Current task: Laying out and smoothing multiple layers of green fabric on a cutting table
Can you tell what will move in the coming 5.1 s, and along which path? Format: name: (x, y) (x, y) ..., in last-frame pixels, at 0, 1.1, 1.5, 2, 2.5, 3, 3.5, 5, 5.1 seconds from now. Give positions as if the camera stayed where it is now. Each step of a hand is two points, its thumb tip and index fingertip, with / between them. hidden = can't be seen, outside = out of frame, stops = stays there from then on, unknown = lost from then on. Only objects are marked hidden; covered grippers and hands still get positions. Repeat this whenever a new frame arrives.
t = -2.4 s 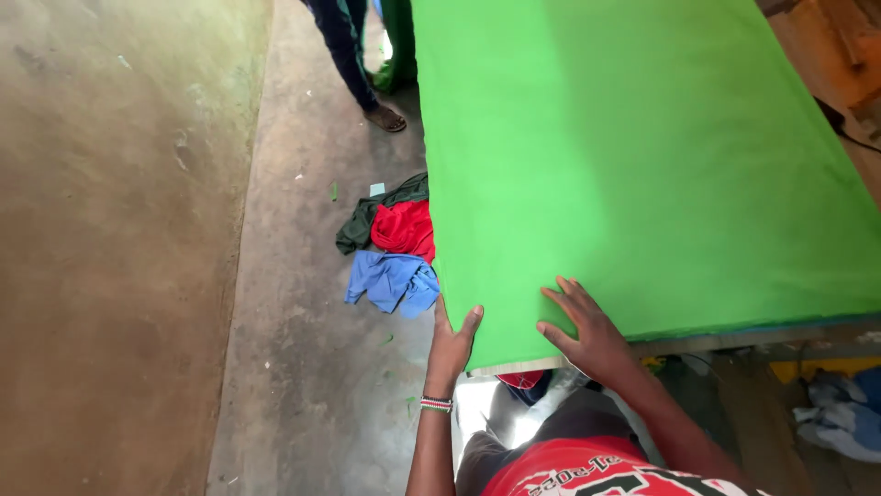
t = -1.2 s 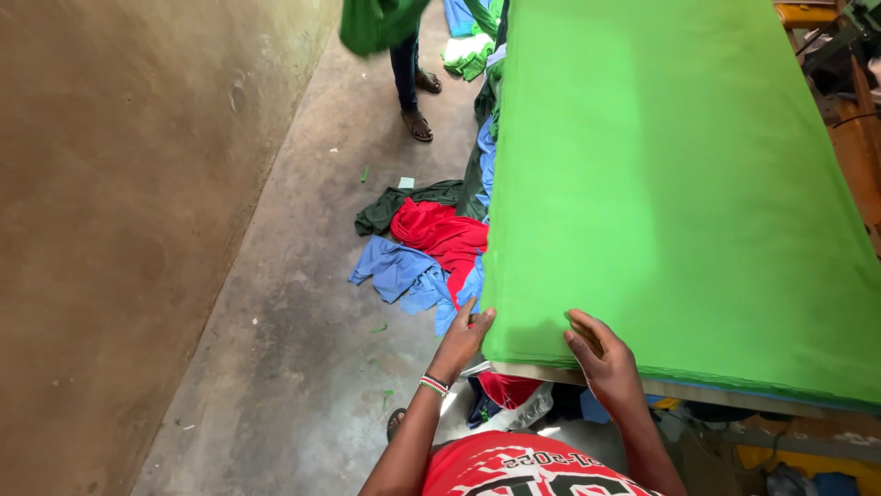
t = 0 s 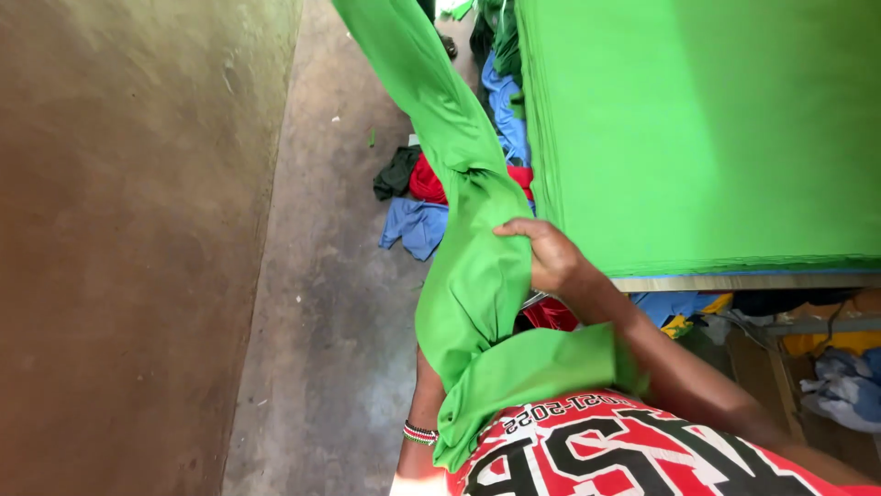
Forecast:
green fabric sheet: (475, 234) (381, 213) (402, 211) (448, 212) (454, 181) (456, 180) (450, 188) (458, 149) (460, 161)
left hand: (467, 332)/(460, 268) (171, 298)/(196, 332) (217, 283)/(229, 287) (408, 265)/(396, 260) (487, 269)/(477, 259) (359, 256)/(354, 254) (419, 287)/(420, 285) (487, 285)/(489, 285) (485, 285)/(488, 290)
right hand: (495, 227)/(481, 220) (541, 354)/(529, 348) (551, 358)/(536, 354) (507, 336)/(515, 337) (464, 304)/(476, 302) (577, 233)/(585, 244) (547, 277)/(553, 285) (514, 309)/(511, 310) (509, 306)/(507, 304)

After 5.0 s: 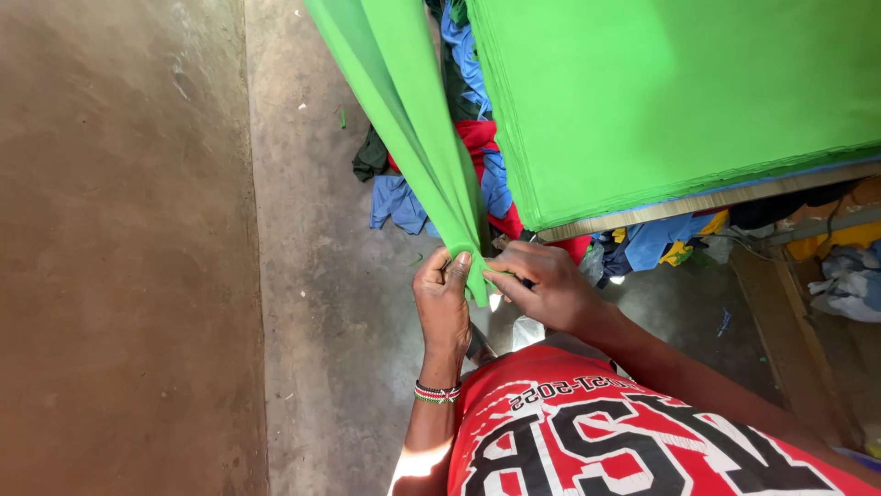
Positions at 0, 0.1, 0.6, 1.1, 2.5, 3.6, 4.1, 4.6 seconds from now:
green fabric sheet: (413, 117) (417, 129) (394, 147) (401, 168) (356, 223) (535, 99) (534, 13) outside
left hand: (464, 253)/(466, 252) (461, 253)/(465, 258) (440, 264)/(449, 261) (444, 281)/(454, 275) (405, 373)/(413, 390) unknown
right hand: (489, 273)/(486, 275) (484, 271)/(482, 269) (470, 283)/(458, 283) (466, 295)/(463, 300) (447, 247)/(449, 246) (652, 165)/(659, 142) (868, 106)/(868, 114) outside

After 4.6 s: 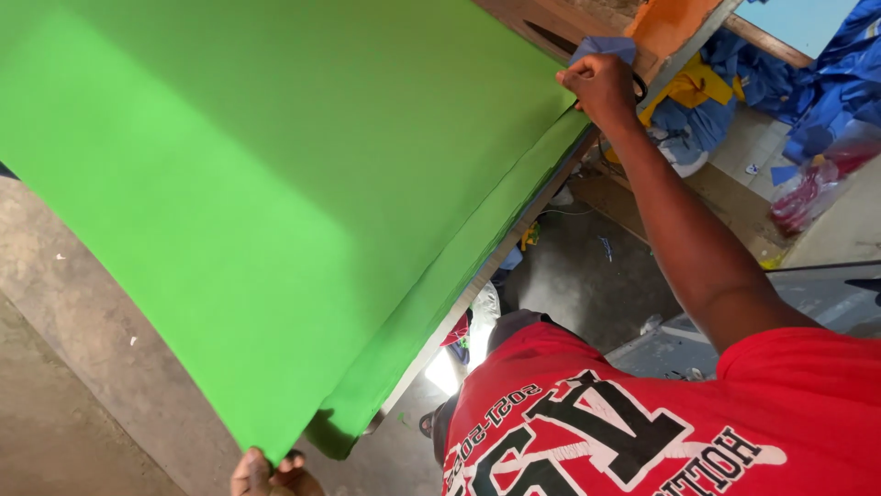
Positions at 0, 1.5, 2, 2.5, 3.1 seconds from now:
green fabric sheet: (275, 179) (325, 195) (332, 189) (337, 191) (344, 194)
left hand: (249, 458)/(248, 452) (320, 441)/(319, 445) (325, 435)/(323, 439) (311, 332)/(259, 338) (333, 343)/(281, 348)

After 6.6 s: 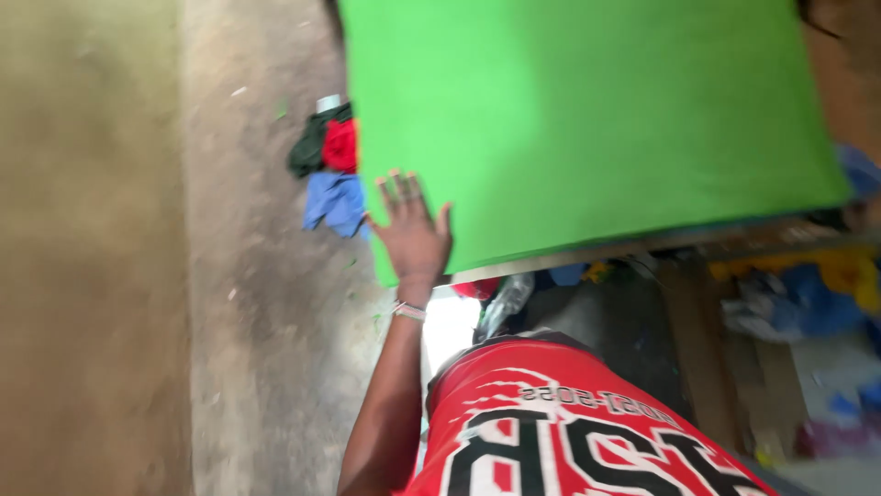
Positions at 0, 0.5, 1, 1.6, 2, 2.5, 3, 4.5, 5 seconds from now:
right hand: outside outside (682, 227)/(686, 175) (718, 148)/(750, 111) (713, 147)/(746, 116) (721, 146)/(748, 111) (721, 151)/(748, 117) (717, 154)/(742, 123) (716, 156)/(736, 126)

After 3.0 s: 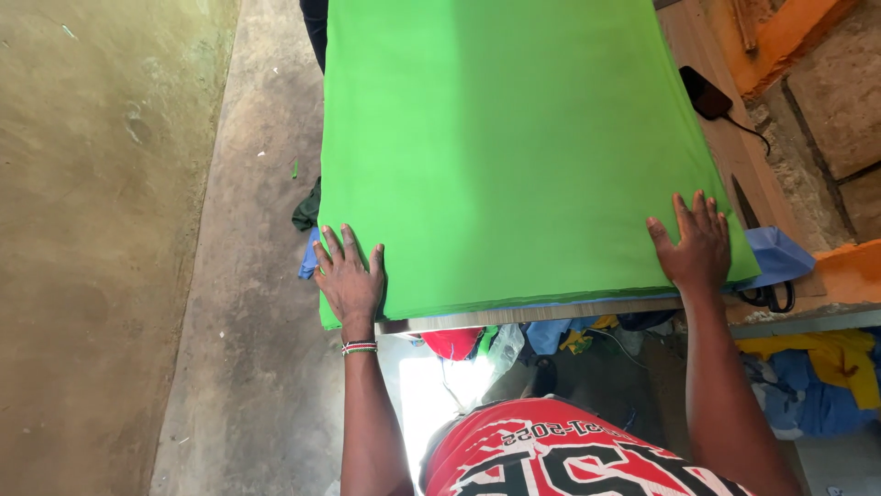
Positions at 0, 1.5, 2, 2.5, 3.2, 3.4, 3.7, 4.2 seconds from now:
left hand: (378, 247)/(342, 227) (378, 249)/(344, 228) (212, 297)/(158, 185) (222, 130)/outside (429, 297)/(430, 278) (396, 293)/(396, 281) (311, 333)/(315, 350) (334, 385)/(336, 380)
right hand: (652, 223)/(678, 195) (652, 226)/(677, 200) (648, 227)/(668, 202) (640, 222)/(661, 197) (658, 232)/(679, 204) (659, 233)/(677, 209) (477, 249)/(481, 238) (238, 360)/(235, 356)

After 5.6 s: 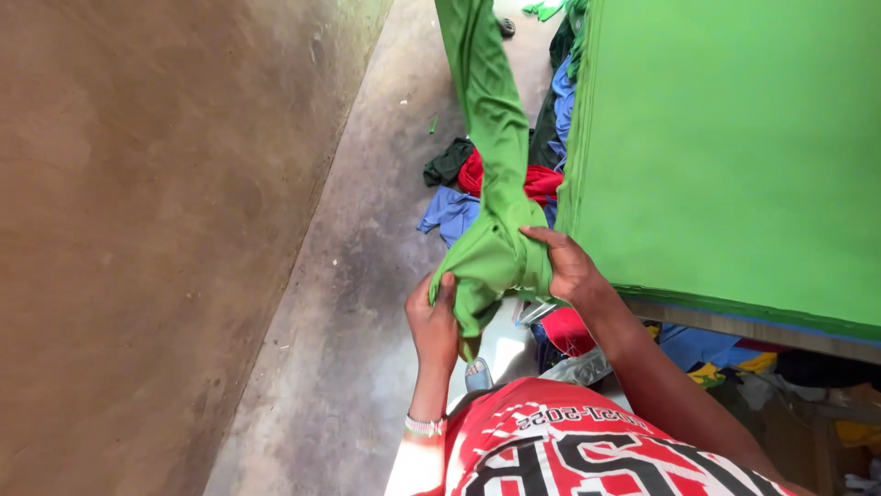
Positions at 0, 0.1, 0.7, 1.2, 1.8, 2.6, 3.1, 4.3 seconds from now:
green fabric sheet: (498, 186) (479, 202) (373, 282) (457, 233) (514, 220) (562, 153) (537, 167) (471, 167)
left hand: (452, 281)/(462, 292) (441, 291)/(453, 304) (165, 388)/(186, 391) (288, 318)/(284, 314) (463, 288)/(444, 272) (407, 217)/(418, 214) (511, 246)/(508, 239) (478, 269)/(478, 276)
right hand: (521, 235)/(511, 235) (520, 243)/(509, 243) (497, 372)/(502, 367) (585, 355)/(578, 337) (561, 314)/(573, 316) (686, 228)/(681, 230) (593, 285)/(585, 282) (484, 290)/(494, 290)

